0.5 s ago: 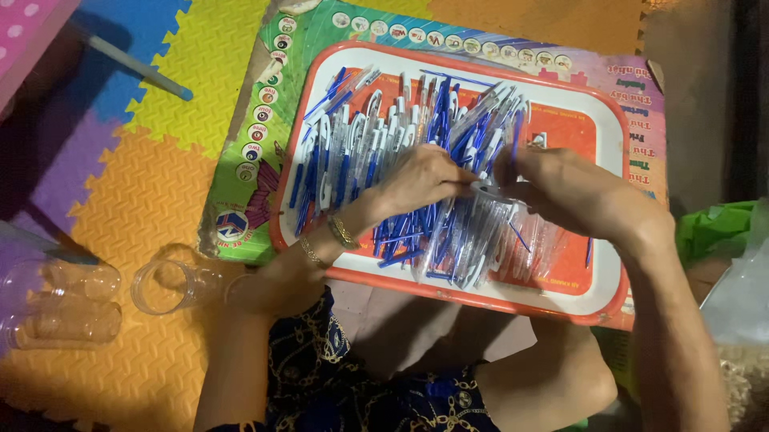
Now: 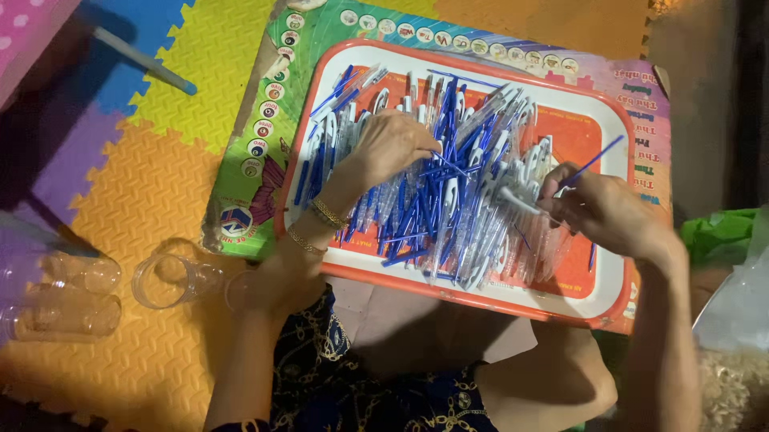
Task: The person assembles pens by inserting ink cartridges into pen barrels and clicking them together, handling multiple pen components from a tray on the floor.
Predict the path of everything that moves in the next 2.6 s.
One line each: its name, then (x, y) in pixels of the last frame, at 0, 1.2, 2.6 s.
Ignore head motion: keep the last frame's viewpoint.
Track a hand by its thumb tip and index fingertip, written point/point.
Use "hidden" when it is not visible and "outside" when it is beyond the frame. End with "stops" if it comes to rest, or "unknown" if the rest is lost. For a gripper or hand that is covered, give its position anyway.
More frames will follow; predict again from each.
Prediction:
clear pen barrel with white clip: (526, 204) (477, 224) hidden
left hand: (435, 155)/(441, 148) (444, 261)/(481, 162) (399, 162)/(365, 115)
right hand: (562, 206)/(549, 207) (484, 258)/(488, 228) (590, 233)/(597, 234)

